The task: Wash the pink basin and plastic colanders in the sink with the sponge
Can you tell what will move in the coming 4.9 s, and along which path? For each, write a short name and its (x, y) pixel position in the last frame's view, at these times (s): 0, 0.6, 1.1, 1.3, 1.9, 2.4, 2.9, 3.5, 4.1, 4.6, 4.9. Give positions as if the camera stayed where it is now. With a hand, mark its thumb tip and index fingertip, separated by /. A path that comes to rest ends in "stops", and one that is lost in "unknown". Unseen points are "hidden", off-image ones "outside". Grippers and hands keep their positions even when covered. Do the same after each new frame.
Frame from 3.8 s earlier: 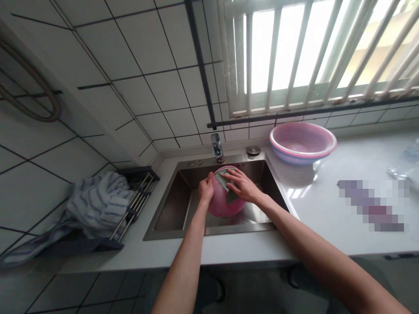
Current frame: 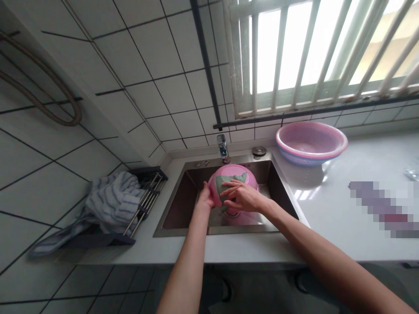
pink plastic colander: hidden (234, 195) (237, 187) (233, 192) (237, 190) (230, 206) (239, 201) (230, 195) (236, 196) stops
green sponge cloth: (228, 184) (229, 176) (247, 175) (237, 176) (244, 172) (239, 178) (234, 183) (229, 183) (233, 182) (225, 197) (234, 185)
right hand: (225, 205)/(224, 207) (229, 178)/(225, 171) (247, 170)/(242, 165) (229, 186)/(222, 180) (247, 171)/(242, 168) (228, 191)/(219, 187) (237, 181)/(232, 177) (232, 185)/(231, 178) (235, 179)/(233, 172) (225, 201)/(217, 200) (241, 178)/(235, 172)

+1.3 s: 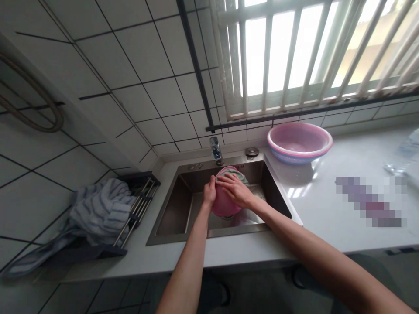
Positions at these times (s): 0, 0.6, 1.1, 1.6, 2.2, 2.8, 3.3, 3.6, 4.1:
pink plastic colander: (228, 194) (231, 192) (225, 208) (234, 202) (225, 197) (231, 198) stops
green sponge cloth: (231, 178) (238, 173) (233, 179) (228, 185) (224, 185) (228, 184) (219, 200) (228, 187) (229, 182)
left hand: (215, 173)/(218, 187) (225, 180)/(228, 183) (218, 181)/(221, 185) (224, 185)/(229, 184) (220, 180)/(221, 183) (223, 178)/(225, 182) unknown
right hand: (224, 188)/(216, 183) (240, 172)/(236, 169) (223, 193)/(214, 189) (232, 183)/(226, 179) (227, 187)/(225, 180) (229, 181)/(227, 174) (220, 204)/(212, 203) (235, 180)/(229, 173) (224, 198)/(215, 196)

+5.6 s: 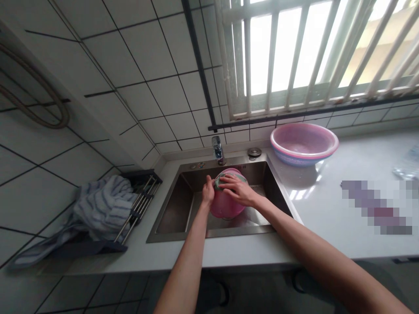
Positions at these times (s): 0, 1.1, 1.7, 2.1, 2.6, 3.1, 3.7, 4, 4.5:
pink plastic colander: (228, 195) hidden (229, 190) (221, 183) (218, 181) (221, 185) (223, 185) stops
green sponge cloth: (226, 180) (227, 181) (241, 178) (239, 186) (235, 197) (238, 175) (231, 175) (235, 181) (231, 182)
right hand: (225, 191)/(218, 187) (221, 194)/(212, 188) (244, 171)/(242, 177) unknown

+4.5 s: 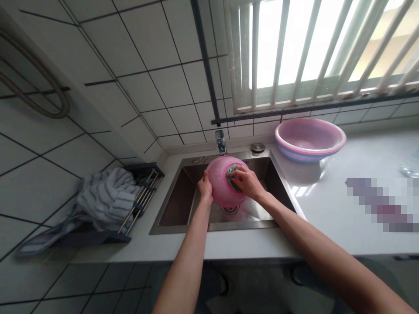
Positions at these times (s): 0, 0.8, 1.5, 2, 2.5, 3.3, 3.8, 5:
pink plastic colander: (227, 181) (228, 181) (228, 184) (227, 180) (233, 183) (235, 189) (234, 188) (231, 181)
green sponge cloth: (234, 176) (242, 175) (237, 180) (225, 192) (213, 191) (220, 187) (247, 167) (251, 165)
right hand: (234, 179)/(230, 178) (241, 171)/(238, 168) (237, 174)/(235, 172) (228, 195)/(224, 195) (217, 198)/(216, 198) (216, 178)/(215, 179) (249, 166)/(249, 168) (253, 165)/(249, 163)

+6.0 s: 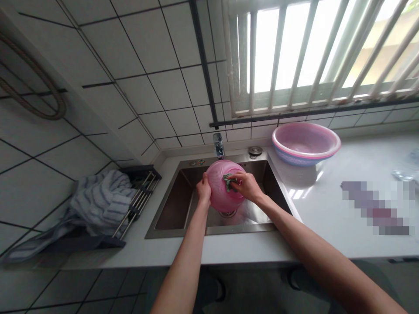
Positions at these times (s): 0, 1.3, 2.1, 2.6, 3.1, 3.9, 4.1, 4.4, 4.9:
pink plastic colander: (225, 186) (225, 182) (221, 181) (233, 188) (228, 188) (227, 191) (215, 192) (169, 173) (175, 158)
green sponge cloth: (230, 182) (244, 171) (248, 186) (250, 172) (236, 184) (252, 185) (256, 186) (253, 186) (252, 178)
left hand: (207, 171)/(212, 180) (203, 170)/(209, 180) (196, 174)/(204, 179) (217, 173)/(217, 185) (212, 171)/(214, 183) (220, 176)/(215, 187) (217, 184)/(209, 193) (178, 187)/(174, 192) (182, 169)/(181, 169)
right hand: (232, 183)/(227, 178) (246, 171)/(245, 168) (248, 188)/(247, 190) (252, 175)/(245, 169) (235, 180)/(232, 178) unknown

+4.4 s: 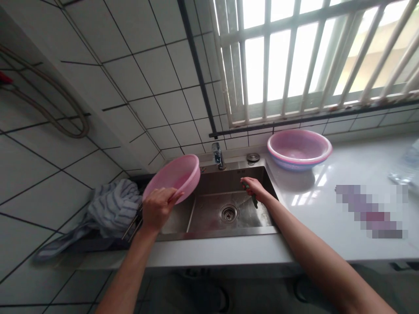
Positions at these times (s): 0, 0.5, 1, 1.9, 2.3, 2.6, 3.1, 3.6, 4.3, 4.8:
pink plastic colander: (173, 181) (179, 167) stops
green sponge cloth: (251, 192) (250, 184) (272, 159) (304, 127) (282, 191) hidden hidden hidden hidden hidden
translucent white colander: (299, 147) (299, 147) (298, 146) (279, 112) (252, 181) (232, 192) (223, 187) (226, 187) (226, 189) (227, 186)
left hand: (180, 192)/(177, 197) (186, 176)/(185, 177) (205, 196)/(208, 197) (208, 198)/(210, 199) (206, 197)/(209, 196) (203, 192)/(204, 188) (218, 154)/(220, 143) (215, 149)/(219, 145) (207, 178)/(207, 172) (208, 181)/(209, 180)
right hand: (242, 179)/(243, 184) (246, 186)/(243, 182) (264, 159)/(266, 152) (287, 122)/(294, 124) (269, 175)/(268, 180) (243, 179)/(242, 182) (239, 176)/(238, 178) (240, 176)/(238, 178) (239, 178)/(238, 181) (241, 175)/(239, 178)

